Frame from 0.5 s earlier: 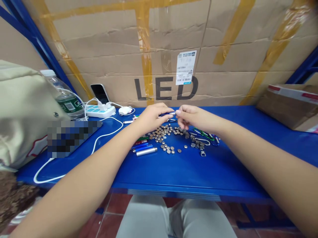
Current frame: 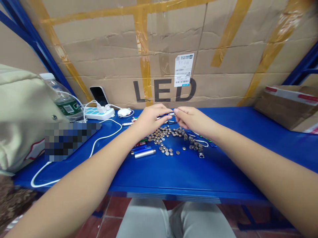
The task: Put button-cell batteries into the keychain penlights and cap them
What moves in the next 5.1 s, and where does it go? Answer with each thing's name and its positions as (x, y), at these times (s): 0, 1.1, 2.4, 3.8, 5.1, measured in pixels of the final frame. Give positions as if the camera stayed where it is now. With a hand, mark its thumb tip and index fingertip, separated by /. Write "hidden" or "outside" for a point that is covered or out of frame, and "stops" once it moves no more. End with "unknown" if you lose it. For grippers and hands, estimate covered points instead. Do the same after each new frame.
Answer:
blue keychain penlight: (169, 114) (172, 113) (167, 117) (169, 118) (157, 115)
blue carabiner clip: hidden hidden (180, 121) (175, 113) hidden
left hand: (170, 116)/(175, 115) (177, 116)/(179, 118) (173, 117)/(169, 125) (174, 120)/(169, 127) (139, 117)/(142, 117)
right hand: (173, 110)/(178, 120) (175, 106)/(185, 120) (176, 124)/(176, 124) (174, 115)/(177, 119) (179, 122)/(179, 124)

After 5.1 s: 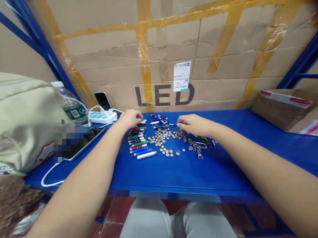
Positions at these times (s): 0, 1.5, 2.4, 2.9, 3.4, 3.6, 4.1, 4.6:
red keychain penlight: (141, 122) (162, 122) (166, 126) stops
button-cell battery: hidden (174, 137) (173, 124) (169, 124) hidden hidden hidden hidden
button-cell battery: hidden hidden hidden hidden hidden (179, 136) (176, 135) (168, 127)
left hand: (141, 121)/(143, 120) (161, 126)/(163, 124) (165, 131)/(167, 128) (167, 130)/(169, 128) (164, 128)/(166, 126) (163, 129)/(166, 127) stops
right hand: (179, 125)/(179, 127) (176, 138)/(175, 139) (175, 126)/(174, 125) (171, 125)/(170, 125) (179, 133)/(178, 133) (180, 137)/(180, 137) (177, 136)/(177, 136) (170, 127)/(169, 124)

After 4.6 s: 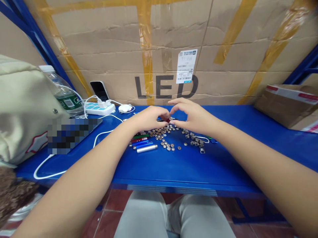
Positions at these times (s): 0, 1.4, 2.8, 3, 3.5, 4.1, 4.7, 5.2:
button-cell battery: hidden hidden hidden hidden hidden (162, 131) (160, 131) (169, 113)
left hand: (166, 123)/(168, 122) (161, 120)/(164, 118) (165, 120)/(168, 119) (163, 119)/(166, 117) (163, 119)/(166, 117) (163, 119)/(165, 118) (163, 118)/(165, 117) (165, 119)/(168, 117)
right hand: (172, 120)/(171, 117) (171, 136)/(170, 137) (175, 116)/(175, 116) (172, 130)/(172, 129) (165, 131)/(163, 131) (162, 132)/(161, 130) (161, 131)/(160, 131) (170, 114)/(167, 112)

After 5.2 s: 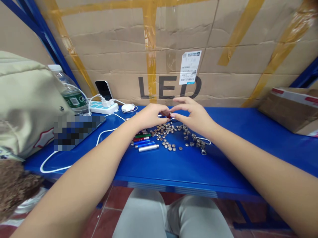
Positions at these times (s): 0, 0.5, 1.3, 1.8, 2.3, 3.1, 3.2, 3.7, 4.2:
red keychain penlight: (168, 115) (166, 115) (173, 112) (173, 110) (174, 109) (175, 110) (175, 110) (171, 106) (171, 107)
red carabiner clip: hidden hidden hidden hidden hidden hidden hidden (198, 109) (189, 114)
silver penlight end cap: hidden (185, 137) (180, 109) (180, 109) (183, 108) (183, 109) (183, 109) (180, 103) (178, 104)
left hand: (167, 119)/(169, 118) (166, 118)/(168, 115) (173, 116)/(175, 116) (173, 113)/(176, 112) (176, 111)/(179, 109) (178, 113)/(180, 112) (178, 113)/(180, 112) (177, 107)/(179, 106) (175, 107)/(176, 110)
right hand: (172, 114)/(170, 113) (184, 135)/(184, 134) (178, 109)/(180, 111) (180, 109)/(183, 116) (182, 103)/(188, 116) (181, 102)/(190, 116) (181, 102)/(190, 116) (191, 110)/(194, 115) (190, 117)/(190, 118)

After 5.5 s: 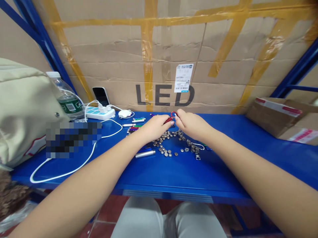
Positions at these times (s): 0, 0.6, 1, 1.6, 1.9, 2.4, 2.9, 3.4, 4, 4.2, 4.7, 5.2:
red keychain penlight: (168, 120) (159, 116) (154, 119) (152, 122) stops
green keychain penlight: hidden hidden hidden hidden (141, 126) (153, 115) (168, 123) (147, 118) hidden hidden hidden hidden
left hand: (174, 122)/(167, 128) (164, 117)/(161, 120) (151, 116)/(154, 112) (149, 119)/(150, 118) (141, 126)/(142, 126) (152, 120)/(152, 118) (168, 128)/(166, 125) (146, 122)/(146, 120) (166, 137)/(169, 138) (164, 135)/(167, 137) (157, 134)/(160, 135) (161, 136)/(165, 139)
right hand: (175, 118)/(177, 119) (175, 120)/(176, 122) (178, 123)/(176, 121) (177, 127)/(176, 125) (180, 132)/(177, 130) (178, 135)/(174, 135) (174, 133)/(173, 136) (175, 136)/(171, 137) (174, 134)/(172, 137) (174, 135)/(173, 137) (172, 137)/(169, 139) (173, 138)/(170, 139)

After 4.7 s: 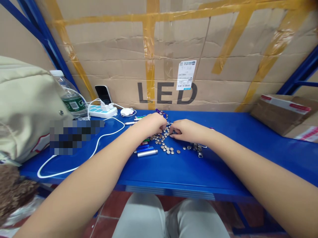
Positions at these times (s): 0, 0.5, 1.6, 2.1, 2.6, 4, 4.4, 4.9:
left hand: (159, 132)/(162, 133) (163, 134)/(167, 137) (163, 133)/(166, 133) (164, 134)/(169, 132) (167, 134)/(169, 133) (96, 133)/(86, 120) (82, 137)/(76, 124) (76, 134)/(72, 128)
right hand: (174, 135)/(170, 137) (175, 136)/(171, 137) (175, 136)/(174, 138) (176, 136)/(177, 138) (180, 135)/(180, 137) (177, 128)/(180, 132) stops

